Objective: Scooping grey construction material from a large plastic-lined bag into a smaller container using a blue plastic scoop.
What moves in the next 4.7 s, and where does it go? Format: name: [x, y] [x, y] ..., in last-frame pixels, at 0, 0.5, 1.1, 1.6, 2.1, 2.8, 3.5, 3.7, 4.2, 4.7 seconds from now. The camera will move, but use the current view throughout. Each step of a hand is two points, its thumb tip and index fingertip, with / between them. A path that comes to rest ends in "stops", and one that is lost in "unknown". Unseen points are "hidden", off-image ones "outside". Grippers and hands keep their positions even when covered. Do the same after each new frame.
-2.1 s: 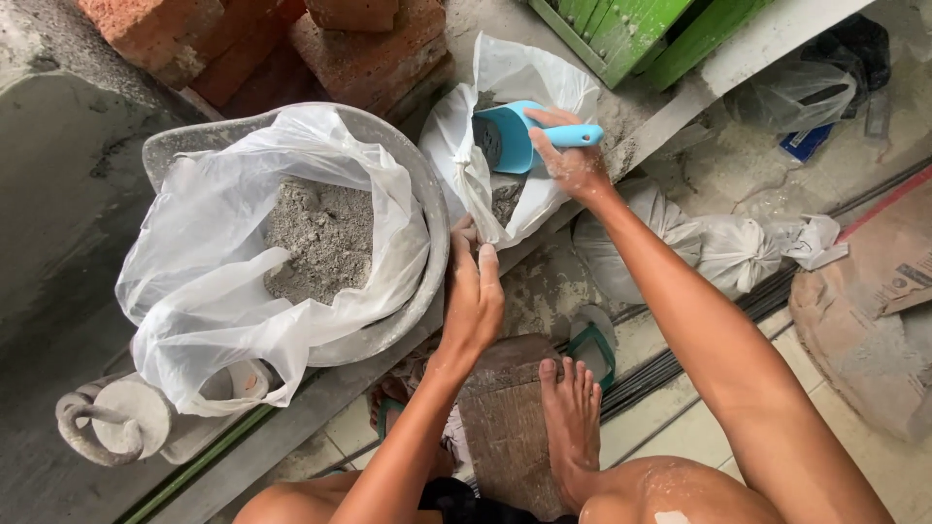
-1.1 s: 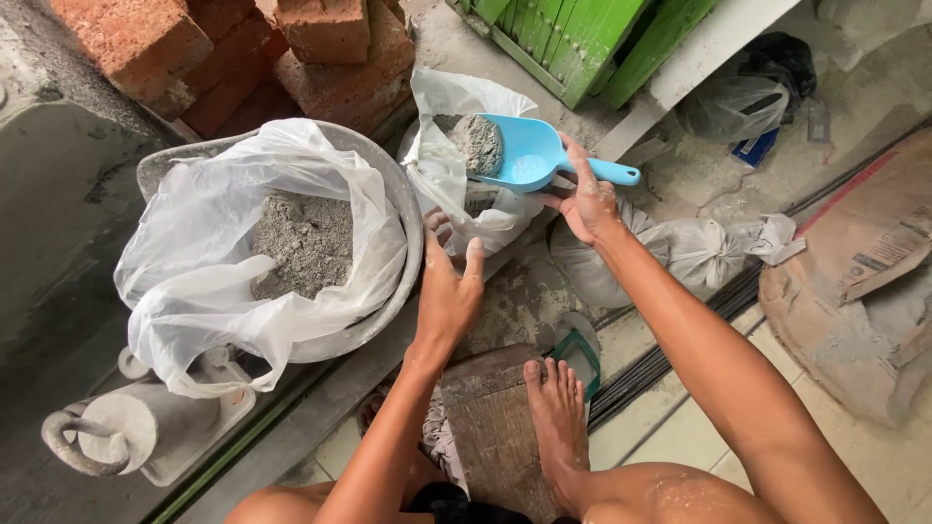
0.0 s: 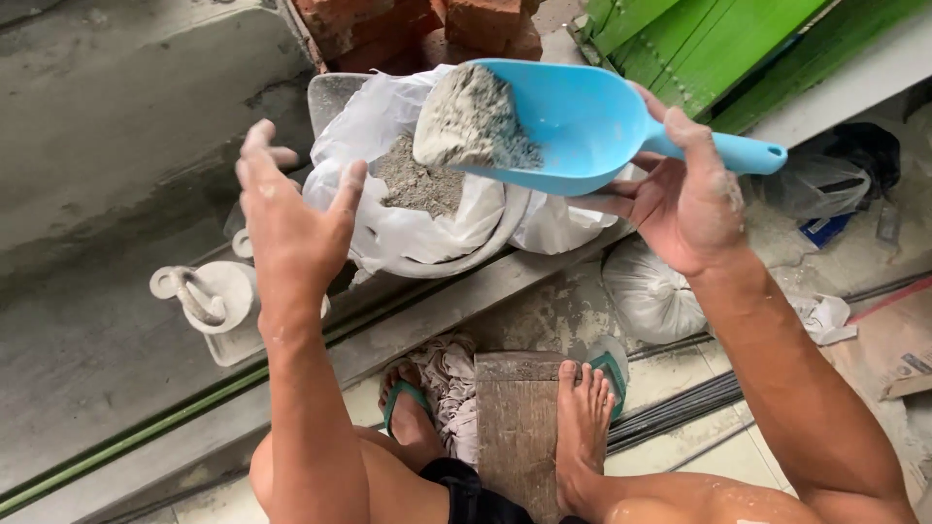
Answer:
blue plastic scoop: [580, 128] [478, 155] [427, 137] [477, 92] [579, 52] [664, 63] [604, 168] [605, 157] [596, 180] [589, 184]
large translucent white plastic bag: [400, 182] [398, 188] [388, 184] [395, 167] [395, 167] [398, 166] [409, 168] [427, 171] stops
small white plastic bag: [561, 215] [561, 215] [561, 215] [561, 215] [561, 215] [561, 215] [561, 215] [561, 215] [583, 158] [577, 156]
left hand: [356, 163]/[270, 125] [321, 166]/[321, 122] [277, 129]/[269, 101] [312, 126]/[306, 105] [521, 156]/[463, 121] [515, 130]/[453, 95] [581, 108]/[559, 85] [533, 132]/[500, 88] [576, 228]/[518, 208] [557, 204]/[555, 208]
right hand: [672, 120]/[623, 90] [504, 137]/[493, 103] [448, 179]/[405, 152] [497, 146]/[468, 94] [650, 71]/outside [695, 87]/[737, 16] [618, 170]/[626, 142] [602, 170]/[606, 144] [604, 185]/[600, 168] [608, 177]/[604, 165]

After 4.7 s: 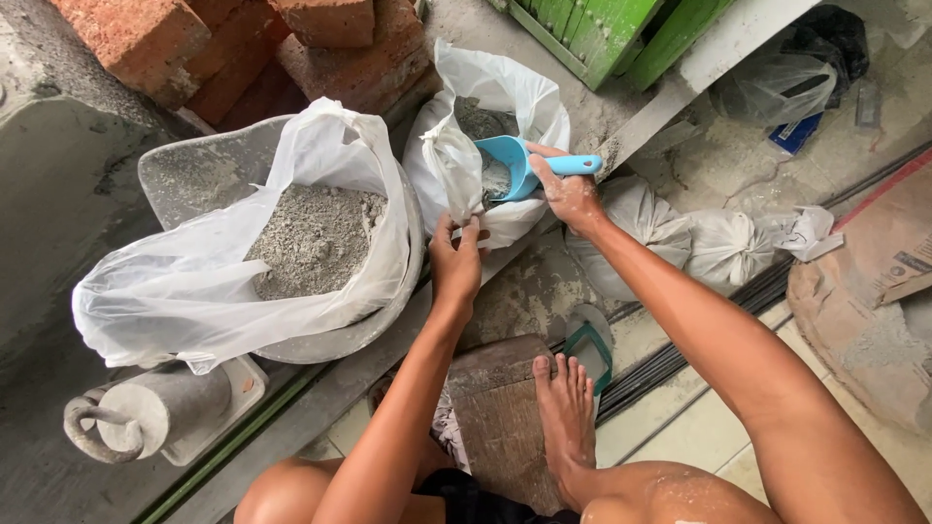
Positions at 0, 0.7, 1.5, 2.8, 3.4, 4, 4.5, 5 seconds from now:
blue plastic scoop: [514, 167] [572, 128] [551, 92] [338, 243] [345, 233] [322, 260] [278, 288] [300, 277]
large translucent white plastic bag: [277, 247] [277, 247] [277, 247] [261, 269] [248, 288] [299, 222] [279, 245] [279, 236]
small white plastic bag: [488, 146] [482, 175] stops
left hand: [472, 214]/[475, 214] [484, 255]/[455, 225] [226, 300]/[221, 269] [101, 315]/[149, 293] [210, 374]/[223, 366] [320, 272]/[312, 267] [324, 299]/[309, 277] [252, 349]/[187, 336]
right hand: [532, 156]/[527, 141] [630, 126]/[613, 111] [683, 110]/[610, 38] [378, 258]/[384, 177] [383, 245]/[389, 161] [365, 276]/[354, 187] [323, 327]/[272, 284] [337, 306]/[270, 297]

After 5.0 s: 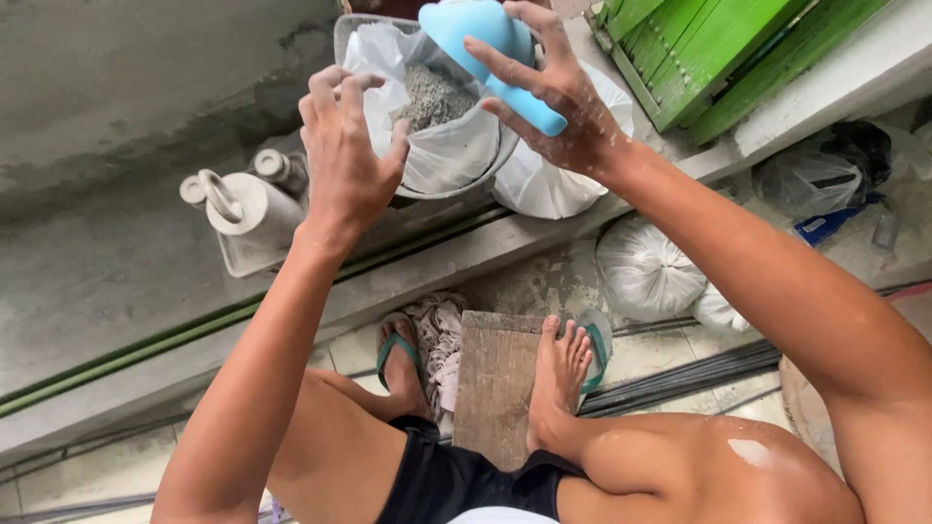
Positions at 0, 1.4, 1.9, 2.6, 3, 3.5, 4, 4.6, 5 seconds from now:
blue plastic scoop: [486, 49] [592, 103] [585, 133] [613, 119] [578, 132] [584, 125] [583, 129] [577, 123] [632, 85]
small white plastic bag: [561, 153] [561, 153] [561, 153] [561, 153] [561, 153] [569, 106] [571, 103] [582, 78] [583, 82]
left hand: [404, 124]/[379, 87] [467, 133]/[476, 100] [513, 103]/[480, 68] [589, 110]/[588, 44] [542, 156]/[543, 123] [536, 130]/[538, 124] [542, 122]/[548, 116] [563, 99]/[556, 101] [533, 91]/[549, 60]
right hand: [486, 96]/[470, 46] [590, 98]/[600, 68] [574, 130]/[580, 100] [618, 106]/[641, 76] [581, 132]/[582, 112] [586, 121]/[599, 106] [593, 125]/[596, 117] [599, 121]/[598, 113] [686, 94]/[675, 85]

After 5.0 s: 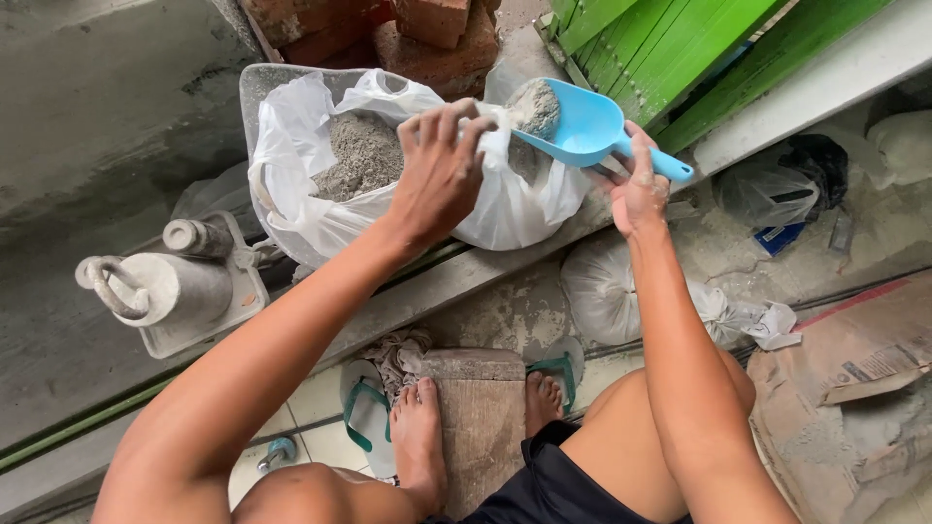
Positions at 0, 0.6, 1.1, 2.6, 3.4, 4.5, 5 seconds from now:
blue plastic scoop: [584, 125] [523, 69] [448, 115] [493, 145] [371, 155] [365, 186] [376, 172]
large translucent white plastic bag: [349, 163] [345, 173] [332, 183] [339, 170] [337, 174] [344, 156] [337, 160]
left hand: [473, 155]/[487, 126] [318, 193]/[327, 123] [381, 211]/[289, 108] [382, 52]/[370, 52] [303, 151]/[220, 124] [236, 82]/[246, 104] [215, 85]/[228, 103]
right hand: [640, 137]/[629, 125] [596, 73]/[580, 51] [511, 107]/[495, 79] [586, 127]/[551, 111] [385, 190]/[375, 150] [395, 224]/[357, 215] [406, 207]/[365, 191]

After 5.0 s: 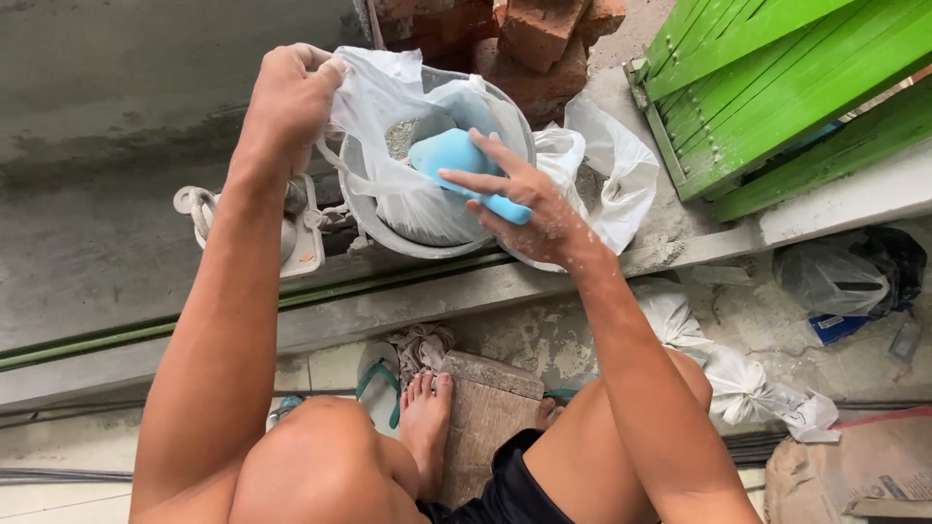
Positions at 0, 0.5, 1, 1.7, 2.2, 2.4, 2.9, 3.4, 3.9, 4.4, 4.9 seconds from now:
blue plastic scoop: [459, 164] [631, 94] [640, 178] [627, 192] [603, 201] [607, 204] [595, 212] [589, 206] [599, 211] [633, 200] [718, 187]
small white plastic bag: [590, 178] [590, 178] [590, 178] [622, 159] [612, 159] [614, 157] [604, 152] [592, 144] [596, 149] [606, 182] [641, 222]
left hand: [342, 59]/[348, 77] [482, 85]/[486, 66] [568, 195]/[625, 162] [528, 226]/[547, 225] [523, 232]/[549, 228] [523, 229]/[556, 226] [525, 224]/[546, 229] [531, 233]/[543, 230] [538, 221]/[553, 226] [522, 223]/[545, 225] [568, 184]/[578, 168]
right hand: [475, 203]/[445, 178] [752, 140]/[750, 94] [649, 180]/[665, 145] [613, 207]/[618, 177] [592, 215]/[593, 194] [602, 208]/[603, 190] [610, 206]/[605, 198] [592, 197]/[602, 186] [616, 206]/[626, 196] [673, 205]/[670, 199] [777, 205]/[745, 213]

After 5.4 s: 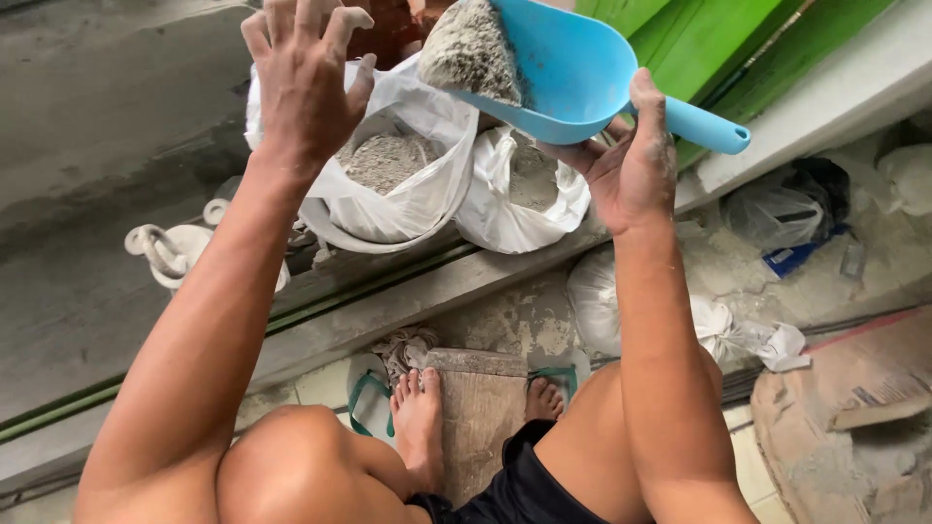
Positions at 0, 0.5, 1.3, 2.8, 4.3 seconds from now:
blue plastic scoop: [565, 73] [446, 124] [403, 120] [491, 71] [546, 180]
small white plastic bag: [524, 189] [524, 189] [524, 189] [524, 189] [494, 119]
left hand: [368, 57]/[361, 25] [334, 93]/[312, 122] [287, 66]/[285, 93] [342, 56]/[313, 42] [501, 158]/[517, 148]
right hand: [640, 85]/[612, 72] [470, 110]/[472, 81] [407, 125]/[404, 85] [548, 89]/[560, 56] [528, 189]/[526, 183]

